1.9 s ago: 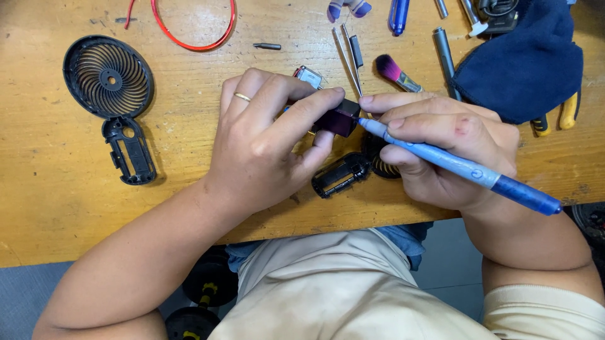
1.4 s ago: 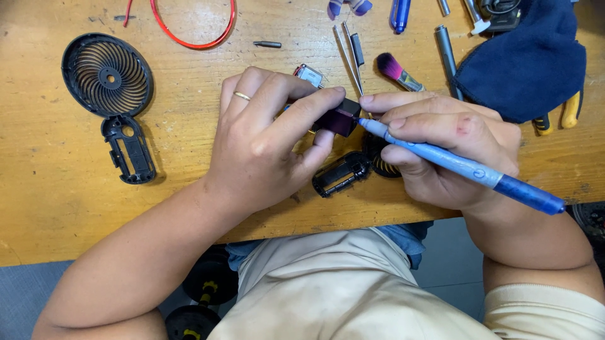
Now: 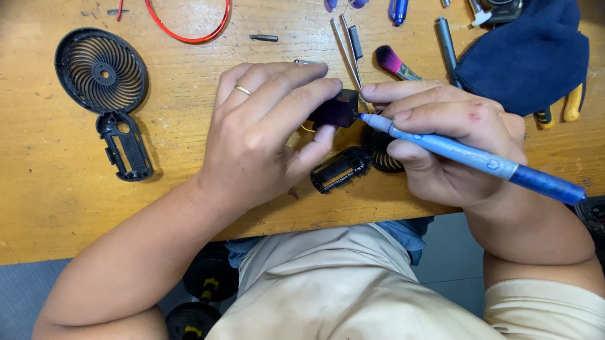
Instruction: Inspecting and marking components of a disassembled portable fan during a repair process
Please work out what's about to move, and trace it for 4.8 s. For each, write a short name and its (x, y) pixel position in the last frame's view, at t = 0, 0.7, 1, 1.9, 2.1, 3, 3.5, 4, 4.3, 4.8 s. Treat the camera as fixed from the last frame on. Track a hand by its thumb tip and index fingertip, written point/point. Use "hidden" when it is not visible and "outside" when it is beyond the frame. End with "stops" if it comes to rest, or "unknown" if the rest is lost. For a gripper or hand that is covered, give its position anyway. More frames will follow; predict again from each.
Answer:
blue marker pen: (471, 158) (466, 157) (465, 158) (472, 162) (473, 163) (460, 172) (440, 183) (434, 185) (438, 183) (450, 181)
left hand: (329, 116)/(334, 87) (329, 116)/(334, 87) (330, 117)/(334, 87) (334, 121)/(336, 88) (334, 121)/(335, 88) (352, 129)/(336, 93) (340, 123)/(330, 75) (340, 122)/(332, 76) (342, 121)/(331, 77) (345, 126)/(336, 81)
right hand: (398, 154)/(402, 121) (392, 150)/(395, 120) (387, 149)/(394, 123) (391, 153)/(393, 130) (391, 153)/(394, 131) (400, 164)/(396, 137) (377, 163)/(386, 145) (371, 162)/(385, 142) (373, 161)/(386, 142) (390, 161)/(392, 140)

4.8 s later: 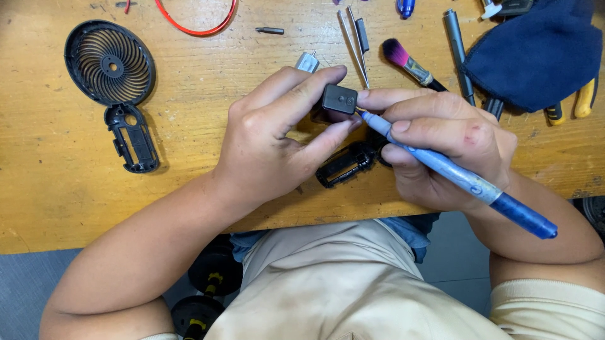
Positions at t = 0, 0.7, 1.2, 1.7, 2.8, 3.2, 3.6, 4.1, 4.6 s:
blue marker pen: (457, 174) (456, 177) (462, 173) (464, 174) (471, 166) (486, 151) (483, 131) (480, 154) (482, 160)
left hand: (351, 118)/(342, 72) (350, 120)/(340, 70) (354, 120)/(342, 72) (354, 122)/(344, 68) (355, 125)/(347, 68) (356, 128)/(345, 63) (353, 129)/(339, 89) stops
right hand: (396, 154)/(398, 132) (390, 159)/(401, 136) (398, 157)/(402, 133) (396, 155)/(403, 133) (405, 152)/(410, 126) (422, 137)/(428, 111) (434, 134)/(436, 107) (414, 146)/(419, 118) (415, 147)/(417, 122)

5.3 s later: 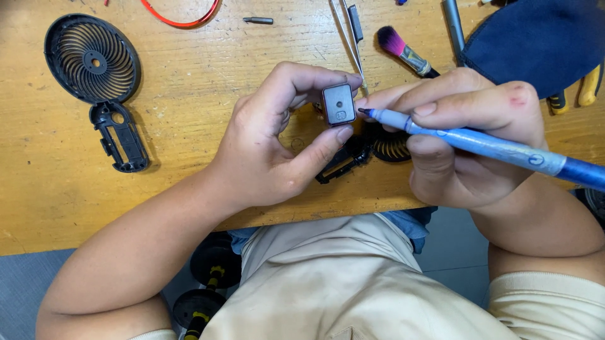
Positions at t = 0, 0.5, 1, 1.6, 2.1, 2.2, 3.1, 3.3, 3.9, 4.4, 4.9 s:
blue marker pen: (484, 145) (483, 165) (472, 172) (475, 176) (479, 166) (477, 173) (475, 176) (475, 175) (479, 175) (491, 163) (519, 161)
left hand: (348, 129)/(342, 81) (342, 120)/(353, 73) (339, 117)/(350, 70) (340, 116)/(350, 73) (338, 116)/(351, 74) (339, 115)/(352, 75) (342, 118)/(348, 77) (341, 117)/(349, 75) (341, 118)/(349, 77) (341, 122)/(353, 85) (336, 121)/(355, 78)
right hand: (427, 141)/(422, 112) (406, 158)/(416, 129) (391, 158)/(403, 138) (392, 156)/(403, 135) (399, 150)/(410, 126) (396, 155)/(404, 131) (397, 159)/(403, 134) (396, 159)/(404, 135) (397, 155)/(405, 133) (416, 151)/(416, 117) (437, 147)/(468, 118)

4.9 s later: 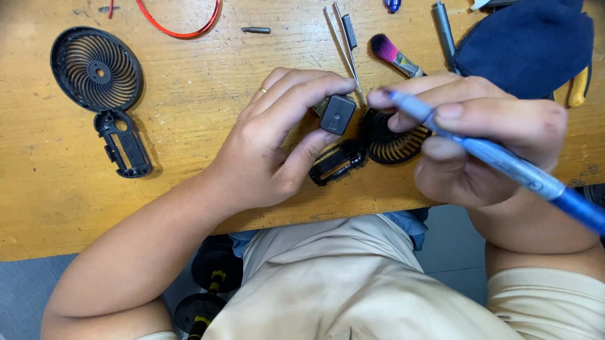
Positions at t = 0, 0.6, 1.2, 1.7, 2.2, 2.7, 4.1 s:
blue marker pen: (501, 161) (423, 113) (404, 128) (510, 150) (496, 169) (483, 175) (493, 171)
left hand: (330, 126)/(347, 85) (331, 135)/(327, 25) (329, 124)/(340, 82) (339, 131)/(343, 95) stops
right hand: (426, 150)/(453, 122) (352, 133)/(399, 89) (349, 135)/(387, 97) (444, 155)/(426, 115) (405, 166)/(404, 134) (400, 164)/(398, 136) (400, 160)/(404, 131)

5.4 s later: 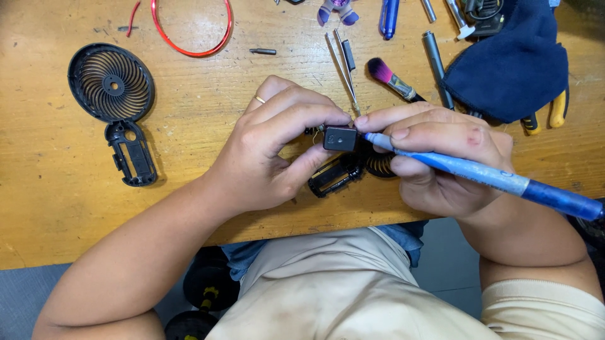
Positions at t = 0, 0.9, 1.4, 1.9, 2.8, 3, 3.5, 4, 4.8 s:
blue marker pen: (482, 174) (464, 144) (478, 147) (475, 144) (473, 128) (468, 121) (468, 129) (477, 126) (473, 126)
small black fan handle housing: (339, 138) (335, 127) (340, 129) (339, 130) (335, 133) (336, 130) (336, 128) stops
left hand: (338, 141)/(346, 120) (333, 139)/(341, 113) (331, 146)/(343, 115) (330, 150)/(344, 117) (328, 151)/(344, 118) (330, 147)/(344, 114) (332, 147)/(343, 115) (329, 142)/(345, 108) (329, 142)/(343, 106)
right hand: (401, 161)/(400, 137) (392, 143)/(383, 133) (405, 145)/(397, 131) (407, 141)/(402, 125) (416, 128)/(411, 104) (413, 125)/(408, 104) (410, 131)/(405, 111) (420, 126)/(415, 106) (411, 130)/(404, 107)

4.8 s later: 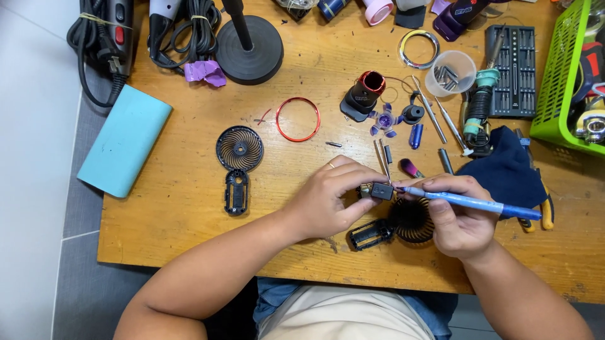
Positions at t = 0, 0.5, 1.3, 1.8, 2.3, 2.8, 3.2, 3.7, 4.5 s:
blue marker pen: (470, 202) (467, 203) (467, 212) (473, 213) (461, 225) (460, 223) (465, 224) stops
right hand: (430, 200)/(425, 186) (430, 198)/(422, 190) (425, 203)/(420, 195) (426, 205)/(423, 198) (415, 212)/(415, 202) (413, 211)/(412, 204) (417, 212)/(415, 205) stops

